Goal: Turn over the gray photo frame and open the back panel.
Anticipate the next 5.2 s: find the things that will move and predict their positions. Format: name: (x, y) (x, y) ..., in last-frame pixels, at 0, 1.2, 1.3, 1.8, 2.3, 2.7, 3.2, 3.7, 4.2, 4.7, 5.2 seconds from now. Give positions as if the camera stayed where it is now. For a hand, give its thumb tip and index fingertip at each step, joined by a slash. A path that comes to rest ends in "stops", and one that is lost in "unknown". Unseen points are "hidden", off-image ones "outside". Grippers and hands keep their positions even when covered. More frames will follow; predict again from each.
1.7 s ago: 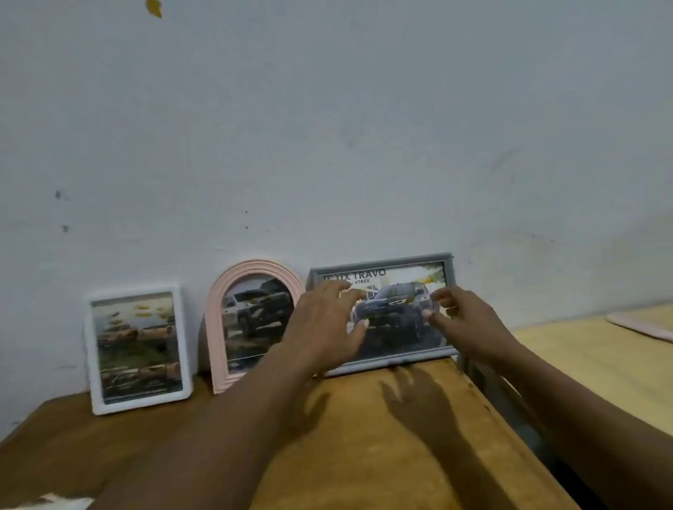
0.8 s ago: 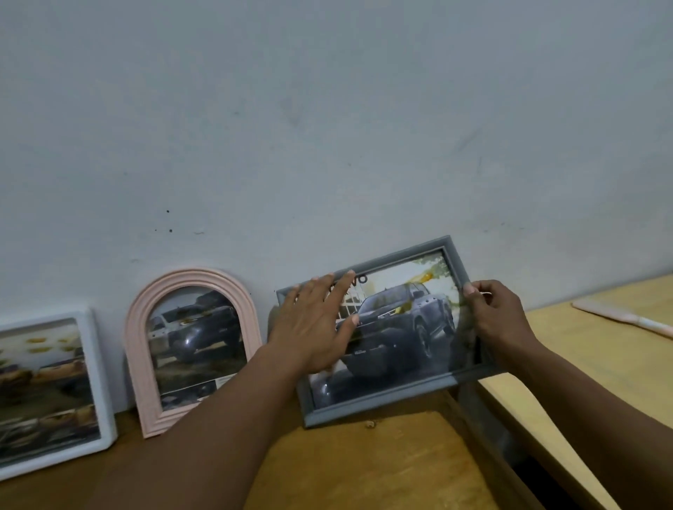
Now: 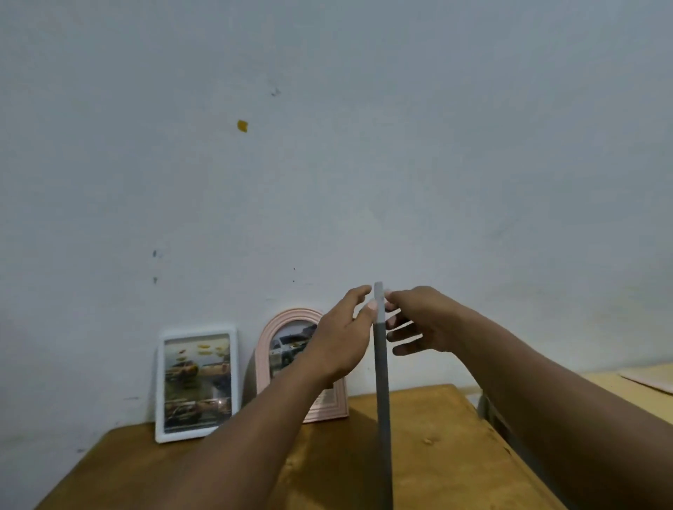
gray photo frame: (383, 389) (336, 489) (336, 487) (333, 478) (332, 478) (333, 477) (331, 470) (338, 478) stops
brown cardboard back panel: hidden (330, 487) (330, 485) (327, 475) (324, 475) (325, 473) (310, 432) (336, 429) (325, 459) outside outside
left hand: (373, 296)/(372, 279) (230, 470)/(243, 474) (228, 466)/(239, 462) (230, 458)/(243, 481) (221, 451)/(240, 467) (224, 456)/(228, 447) (234, 454)/(233, 443) (286, 398)/(280, 361) (242, 450)/(240, 405) outside outside
right hand: (387, 298)/(383, 316) outside/(294, 478) outside/(295, 471) outside/(277, 482) (242, 507)/(274, 469) (249, 506)/(252, 491) (276, 417)/(291, 420) (328, 393)/(338, 390) (395, 419)/(411, 405) outside outside

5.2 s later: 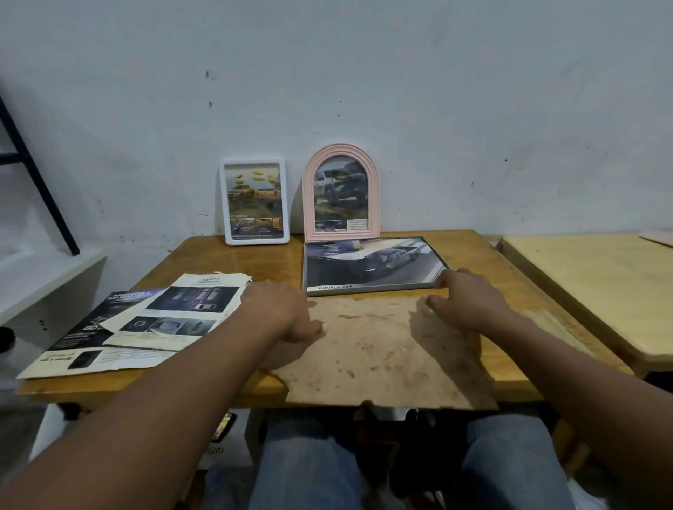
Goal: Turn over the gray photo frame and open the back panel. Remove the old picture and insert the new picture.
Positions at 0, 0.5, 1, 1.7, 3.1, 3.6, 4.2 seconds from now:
gray photo frame: (373, 264) (373, 264) (327, 263) stops
Double Cab truck picture: (373, 264) (373, 264) (329, 262) (437, 256) (458, 265) stops
Powertrain picture with car interior on reverse: (93, 334) (93, 334) (93, 334) (93, 334) (93, 334) (91, 335) (229, 282)
left hand: (327, 322)/(296, 306) (331, 274)/(318, 255) (298, 268)/(283, 257) (415, 269)/(412, 254) (222, 284)/(210, 269) (191, 313)/(172, 296) (199, 302)/(180, 289)
right hand: (423, 296)/(434, 285) (398, 269)/(420, 257) (369, 272)/(374, 252) (504, 242)/(491, 234) (246, 291)/(248, 284) (212, 301)/(221, 282) (268, 250)/(259, 241)

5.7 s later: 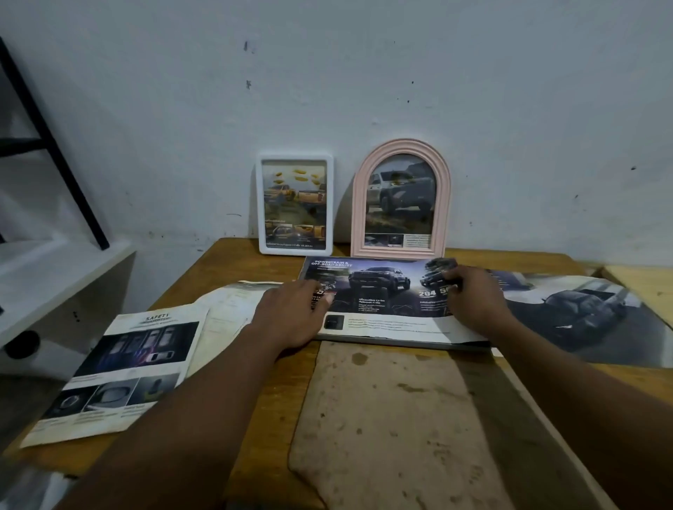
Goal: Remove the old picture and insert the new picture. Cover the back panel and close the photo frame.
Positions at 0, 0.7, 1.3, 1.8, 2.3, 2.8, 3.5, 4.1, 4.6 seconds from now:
brown cardboard back panel: (431, 431) (431, 431) (431, 431) (448, 452) (419, 376) (389, 301) (390, 307) (400, 303) (400, 303)
Powertrain picture with car interior on reverse: (387, 300) (383, 299) (406, 341) stops
left hand: (332, 294)/(322, 286) (326, 303)/(319, 282) (344, 307)/(327, 286) (366, 368)/(345, 332) (354, 338)/(344, 315) (342, 282)/(334, 265) (343, 291)/(337, 267) (356, 290)/(349, 263) (344, 275)/(333, 258)
right hand: (451, 292)/(444, 277) (447, 302)/(445, 290) (495, 331)/(500, 318) (527, 387)/(549, 378) (482, 334)/(484, 314) (428, 278)/(432, 275) (434, 281)/(438, 287) (441, 280)/(444, 280) (453, 274)/(465, 270)

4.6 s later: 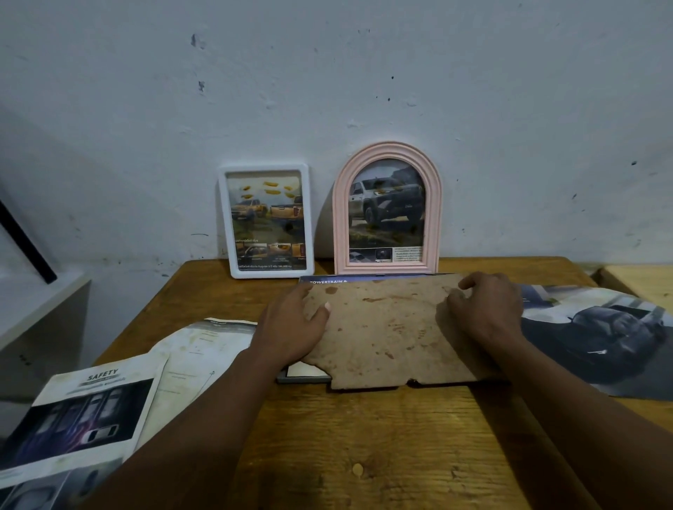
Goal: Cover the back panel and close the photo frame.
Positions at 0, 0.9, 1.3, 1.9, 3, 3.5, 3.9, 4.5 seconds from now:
brown cardboard back panel: (394, 331) (383, 327) (381, 325) stops
left hand: (328, 303)/(315, 281) (333, 308)/(317, 290) (333, 308)/(318, 288) (350, 306)/(326, 292) (383, 351)/(338, 296) (382, 357)/(338, 297) (382, 359)/(337, 297) (366, 328)/(336, 296)
right hand: (451, 293)/(463, 287) (446, 299)/(464, 293) (440, 301)/(452, 298) (429, 314)/(435, 304) (427, 356)/(421, 307) (413, 348)/(419, 300) (411, 343)/(419, 311) (423, 302)/(443, 289)

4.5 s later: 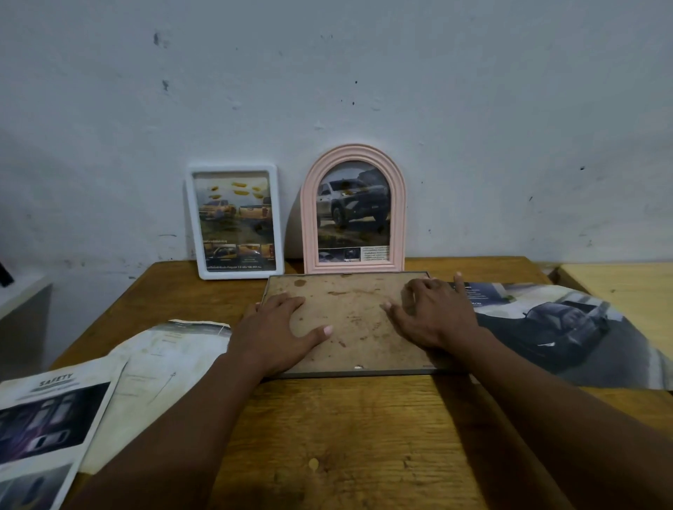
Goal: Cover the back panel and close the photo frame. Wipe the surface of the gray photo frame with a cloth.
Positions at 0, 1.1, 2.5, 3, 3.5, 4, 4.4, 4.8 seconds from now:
gray photo frame: (352, 323) (469, 296) (344, 366) (348, 378) (348, 378) (357, 367) (353, 362) (359, 365)
brown cardboard back panel: (352, 321) (462, 287) hidden hidden hidden hidden hidden hidden
tan cloth: hidden outside outside outside outside (407, 332) (278, 325) (294, 330)
left hand: (330, 326)/(304, 296) (419, 303)/(387, 277) (316, 387)/(281, 328) (515, 444)/(493, 357) (582, 466)/(535, 372) (286, 323)/(278, 290) (264, 329)/(249, 290) (276, 330)/(259, 298)
right hand: (386, 300)/(408, 288) (564, 172)/(544, 174) (407, 368)/(423, 333) (564, 416)/(561, 369) (659, 460)/(642, 417) (401, 317)/(398, 303) (294, 326)/(273, 311) (305, 333)/(287, 312)

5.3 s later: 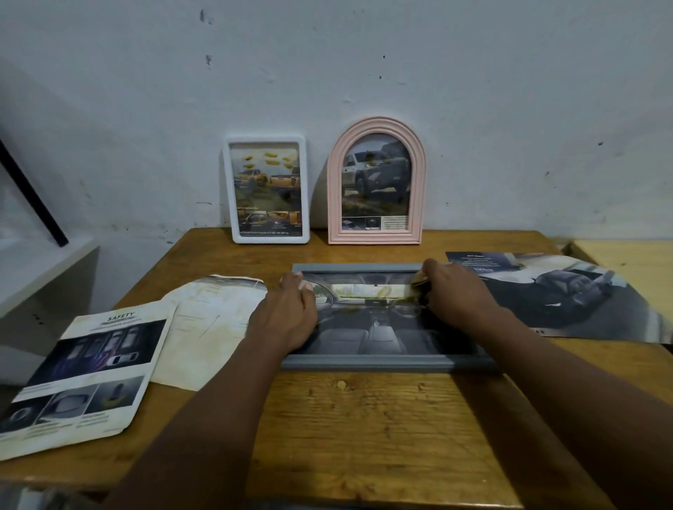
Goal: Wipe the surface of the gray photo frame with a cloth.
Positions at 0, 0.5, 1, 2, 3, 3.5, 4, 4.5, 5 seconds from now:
gray photo frame: (381, 314) (383, 315) (383, 314) (385, 318) (387, 320) (384, 320) (385, 322) (387, 323) (392, 323)
Powertrain picture with car interior on reverse: (381, 314) (383, 315) (383, 314) (385, 318) (387, 316) (384, 320) (385, 322) (387, 323) (392, 323)
tan cloth: (421, 284) (355, 286) (342, 310) (334, 339) (369, 355) (500, 282) (455, 286) (485, 360) (423, 356)
left hand: (307, 283)/(299, 275) (301, 273)/(302, 281) (316, 271)/(291, 266) (307, 263)/(298, 269) (316, 272)/(304, 280) (352, 284)/(326, 258) (446, 320)/(421, 282) (437, 302)/(415, 271) (389, 265)/(380, 256)
right hand: (434, 289)/(429, 273) (362, 289)/(364, 267) (361, 315)/(343, 294) (358, 339)/(331, 315) (388, 358)/(366, 328) (505, 269)/(500, 264) (470, 302)/(455, 292) (493, 386)/(478, 373) (445, 353)/(427, 329)

